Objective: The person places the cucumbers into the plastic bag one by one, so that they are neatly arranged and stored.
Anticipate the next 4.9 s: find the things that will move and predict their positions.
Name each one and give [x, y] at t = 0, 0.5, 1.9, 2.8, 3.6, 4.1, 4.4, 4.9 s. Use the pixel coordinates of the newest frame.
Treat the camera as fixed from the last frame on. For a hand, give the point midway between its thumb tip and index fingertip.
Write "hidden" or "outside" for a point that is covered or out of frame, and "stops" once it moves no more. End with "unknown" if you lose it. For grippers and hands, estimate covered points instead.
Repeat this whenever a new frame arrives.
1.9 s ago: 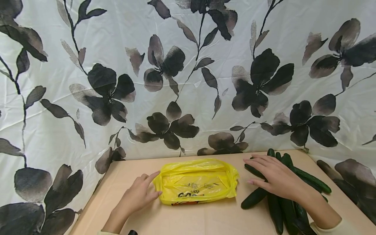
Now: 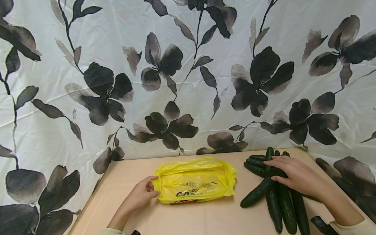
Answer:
dark green cucumber: [258, 191] [258, 191] [259, 193] [258, 185] [254, 181] [246, 180] [238, 181] [227, 180]
right hand: [268, 172] [268, 179] [268, 187] [267, 184] [263, 180] [254, 179] [247, 180] [235, 179]

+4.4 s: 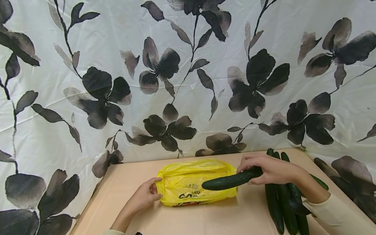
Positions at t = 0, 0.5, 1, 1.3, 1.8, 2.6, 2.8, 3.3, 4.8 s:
dark green cucumber: [233, 181] [222, 180] [210, 178] [204, 177] [193, 176] [188, 181] [189, 183] [192, 189] [195, 195]
right hand: [243, 181] [231, 180] [220, 179] [214, 178] [203, 178] [193, 184] [193, 186] [194, 191] [201, 196]

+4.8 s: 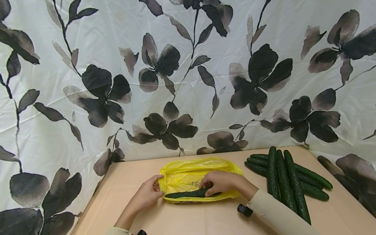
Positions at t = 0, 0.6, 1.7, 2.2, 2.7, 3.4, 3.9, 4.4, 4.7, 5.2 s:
right hand: [202, 195] [204, 195] [213, 190] [226, 185] [237, 181] [253, 178] [266, 178] [279, 177] [286, 176] [295, 178]

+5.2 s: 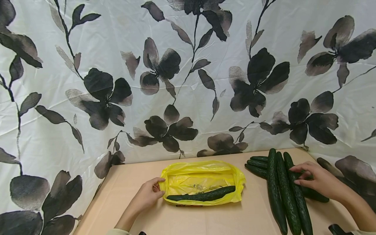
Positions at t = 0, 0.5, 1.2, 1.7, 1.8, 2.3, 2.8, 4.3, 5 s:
long dark green cucumber: [298, 192] [298, 192] [297, 191] [297, 189] [298, 187] [296, 185] [296, 185] [280, 176] [261, 168]
right hand: [293, 178] [293, 175] [289, 175] [288, 172] [288, 170] [287, 167] [285, 171] [267, 165] [251, 161]

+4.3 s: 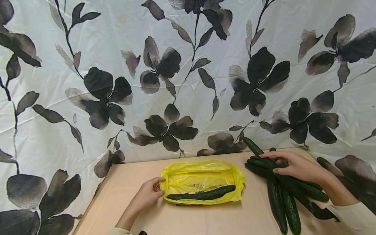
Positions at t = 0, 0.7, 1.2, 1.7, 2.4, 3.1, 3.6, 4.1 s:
long dark green cucumber: [281, 174] [262, 167] [245, 160] [230, 157] [214, 156] [201, 157] [196, 160] [198, 173]
right hand: [267, 163] [251, 160] [236, 158] [223, 156] [208, 157] [196, 160] [192, 163] [194, 176]

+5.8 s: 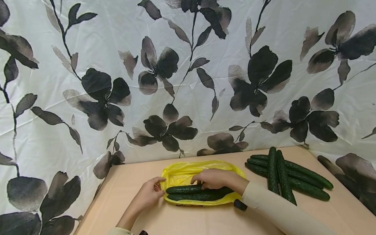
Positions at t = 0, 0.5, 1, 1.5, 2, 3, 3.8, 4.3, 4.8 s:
right hand: [195, 189] [196, 191] [204, 184] [215, 179] [228, 174] [250, 170] [263, 172] [270, 172] [280, 171]

